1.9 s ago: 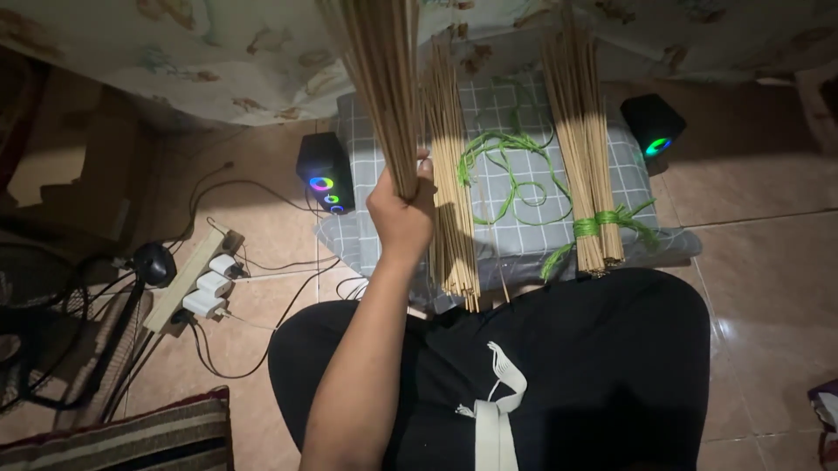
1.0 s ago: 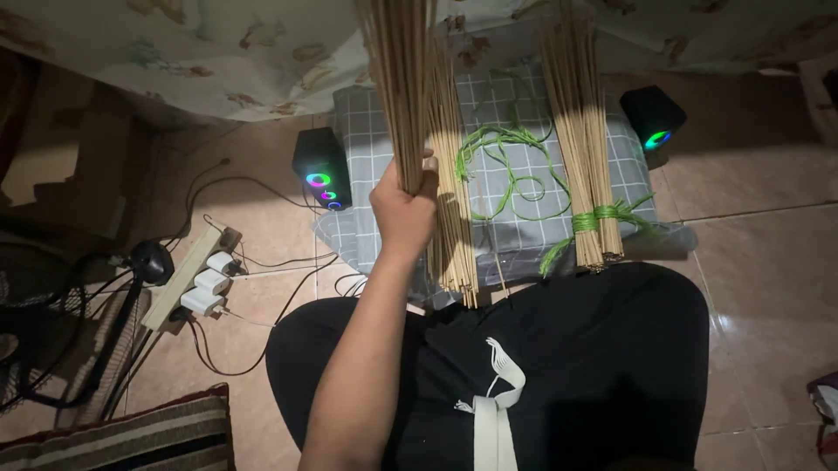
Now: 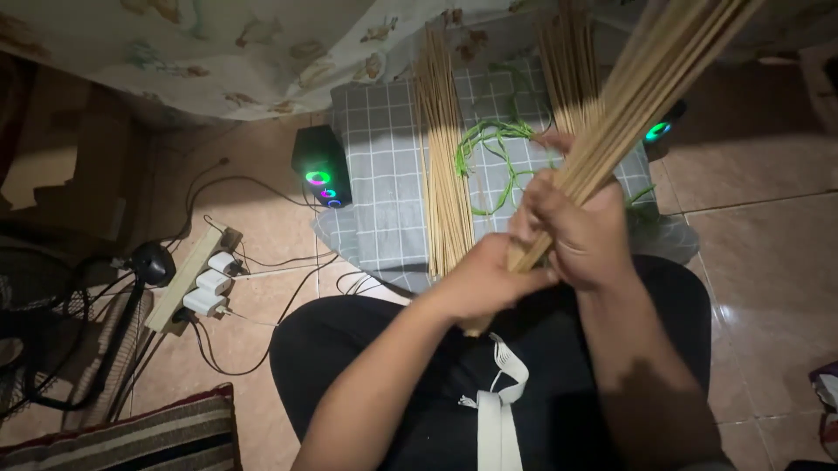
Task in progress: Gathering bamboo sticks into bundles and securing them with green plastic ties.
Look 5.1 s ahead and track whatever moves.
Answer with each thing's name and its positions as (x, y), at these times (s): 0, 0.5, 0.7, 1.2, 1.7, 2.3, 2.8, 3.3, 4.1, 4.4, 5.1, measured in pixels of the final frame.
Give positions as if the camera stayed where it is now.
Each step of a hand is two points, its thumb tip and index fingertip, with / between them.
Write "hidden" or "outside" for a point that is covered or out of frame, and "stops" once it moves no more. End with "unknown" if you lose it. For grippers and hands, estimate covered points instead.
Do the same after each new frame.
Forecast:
bundle of bamboo sticks: (613, 137) (396, 132) (423, 129) (447, 135) (463, 136) (406, 128) (401, 126) (355, 123) (331, 124) (418, 109) (410, 155)
green plastic tie: (484, 154) (484, 154) (486, 156) (487, 190) (535, 133) (493, 202) (480, 191) (480, 232) (473, 252) (480, 237) (605, 125)
left hand: (546, 277)/(541, 273) (452, 195)/(461, 187) (469, 204)/(473, 197) (483, 204)/(487, 196) (498, 203)/(507, 204) (471, 184)/(471, 190) (469, 185)/(466, 192) (468, 183)/(470, 203) (472, 194)/(450, 179) (417, 183)/(393, 161) (444, 191)/(455, 201)
right hand: (544, 192)/(547, 128) (508, 213)/(500, 200) (512, 186)/(515, 185) (506, 199)/(491, 182) (580, 151)/(574, 112) (527, 222)/(516, 216) (512, 213)/(510, 176) (467, 272)/(473, 249) (475, 260)/(487, 258) (492, 244)/(502, 237) (555, 163)/(562, 133)

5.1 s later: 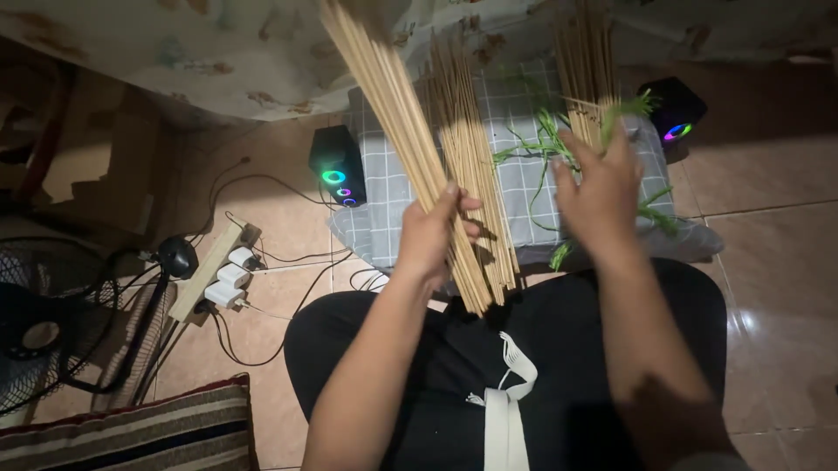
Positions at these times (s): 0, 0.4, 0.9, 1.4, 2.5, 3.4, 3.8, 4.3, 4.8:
bundle of bamboo sticks: (416, 150) (441, 166) (457, 170) (460, 166) (404, 137) (407, 120) (357, 126) (348, 132) (310, 196)
green plastic tie: (609, 120) (554, 156) stops
left hand: (449, 186)/(460, 196) (467, 200)/(477, 213) (481, 210)/(487, 220) (480, 209)/(484, 217) (437, 173)/(442, 171) (425, 159)/(423, 151) (440, 160)/(444, 186) (454, 169)/(460, 198) (474, 249)/(478, 210)
right hand: (560, 159)/(568, 129) (536, 183)/(538, 168) (473, 196)/(470, 198) (474, 191)/(476, 198) (477, 181)/(495, 136) (477, 228)/(474, 213) (452, 267)/(457, 180) (465, 261)/(461, 196) (489, 276)/(491, 261)

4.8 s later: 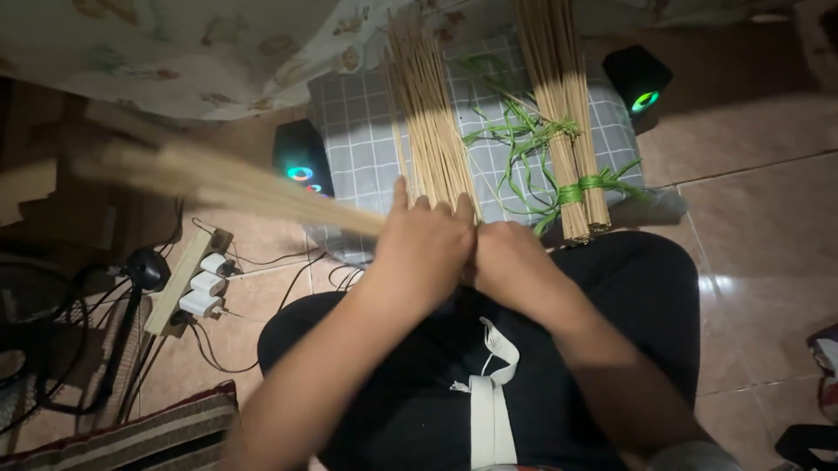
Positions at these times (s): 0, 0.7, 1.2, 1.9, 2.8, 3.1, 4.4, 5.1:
bundle of bamboo sticks: (281, 199) (332, 243) (376, 245) (401, 216) (374, 197) (383, 205) (397, 235) (361, 193)
green plastic tie: (534, 140) (537, 137) (528, 147) (500, 178) (464, 172) (459, 169) (476, 132) (464, 183)
left hand: (455, 242)/(457, 202) (435, 206)/(438, 208) (465, 226)/(472, 210) (464, 210)/(480, 180) (429, 159)/(431, 169) (450, 166)/(452, 168) (472, 218)/(473, 207) (444, 169)/(435, 176)
right hand: (473, 268)/(476, 252) (519, 186)/(525, 172) (546, 154)/(555, 130) (520, 188)/(517, 181) (498, 210)/(488, 191) (476, 208)/(468, 187) (557, 145)/(496, 148) (495, 211)/(489, 205)

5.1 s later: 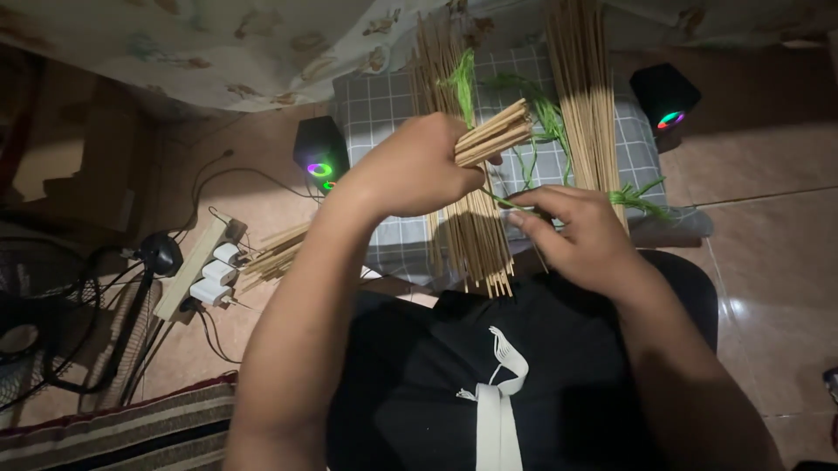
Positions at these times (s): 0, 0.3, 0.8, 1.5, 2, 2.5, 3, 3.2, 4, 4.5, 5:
bundle of bamboo sticks: (386, 194) (382, 192) (270, 191) (273, 209) (305, 216) (281, 243) (305, 218) (281, 227) (284, 237) (330, 236) (301, 257)
green plastic tie: (487, 190) (481, 170) (503, 196) (471, 197) (539, 212) (472, 182) (523, 242) (498, 211) (494, 204) (540, 253) (523, 268)
left hand: (471, 175)/(460, 181) (464, 166)/(451, 172) (464, 196)/(452, 207) (451, 182)/(438, 192) (481, 219)/(475, 218) (431, 192)/(432, 183) (473, 229)/(463, 231) (450, 212)/(443, 211) (447, 203)/(448, 208) (495, 243)/(485, 242) (484, 253)/(472, 258)
right hand: (517, 219)/(511, 213) (515, 226)/(500, 221) (546, 208)/(532, 189) (501, 272)/(498, 263) (507, 185)/(500, 181) (497, 257)/(483, 255) (524, 169)/(512, 159) (505, 267)/(514, 277) (521, 306)/(511, 302) (552, 255)/(545, 250) (558, 207)/(546, 197)

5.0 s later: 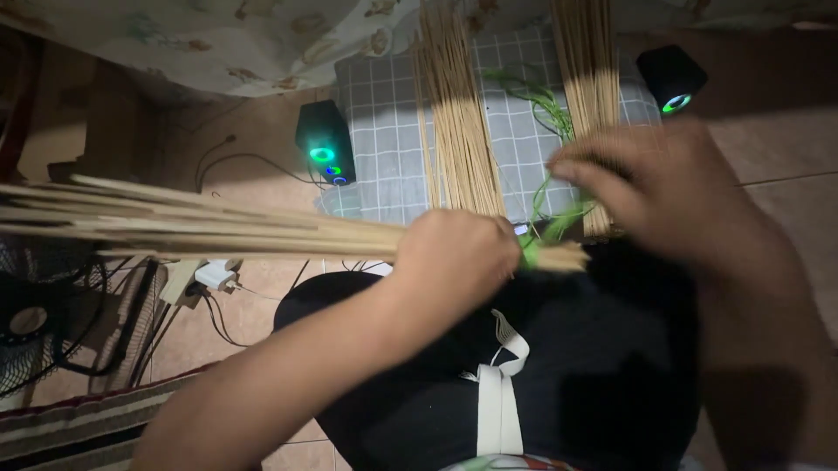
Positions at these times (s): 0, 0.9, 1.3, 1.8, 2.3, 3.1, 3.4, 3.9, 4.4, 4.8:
bundle of bamboo sticks: (301, 235) (321, 247) (275, 243) (417, 278) (448, 305) (469, 321) (469, 321) (465, 316) stops
green plastic tie: (529, 250) (535, 233) (507, 237) (521, 236) (525, 210) (514, 188) (528, 209) (506, 224) (505, 222) (520, 214)
left hand: (489, 235)/(476, 240) (479, 218)/(476, 223) (463, 217)/(456, 215) (558, 261)/(474, 296) (532, 179)/(526, 222) (520, 186)/(520, 193) (546, 213)/(540, 194) (507, 169)/(491, 176) (492, 186)/(487, 207) (499, 177)/(509, 194)
right hand: (567, 186)/(556, 176) (545, 229)/(536, 218) (556, 282)/(564, 271) (550, 235)/(535, 247) (529, 205)/(537, 236) (534, 210)/(516, 174) (503, 203)/(500, 187) (512, 208)/(494, 205) (494, 225)/(485, 216) (503, 215)/(497, 201)

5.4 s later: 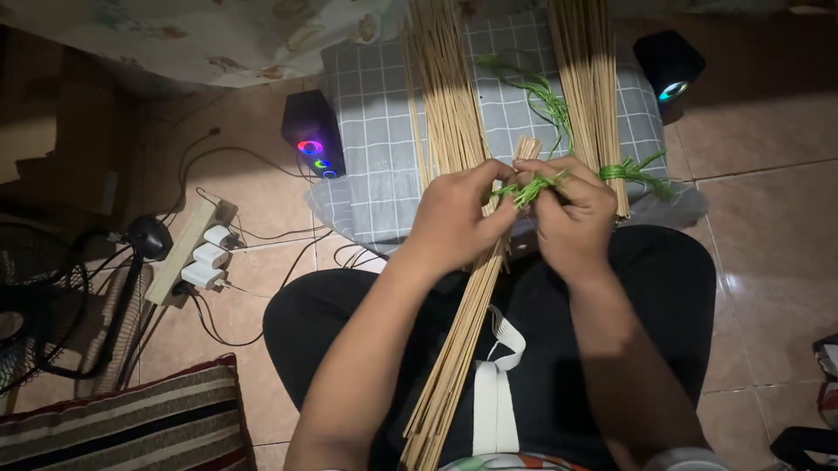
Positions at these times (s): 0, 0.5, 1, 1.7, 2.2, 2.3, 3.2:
right hand: (528, 177)/(516, 168) (529, 178)/(515, 169) (534, 168)/(525, 176) (524, 189)/(544, 128) (524, 193)/(508, 168) (524, 192)/(510, 173) (544, 188)/(527, 179)

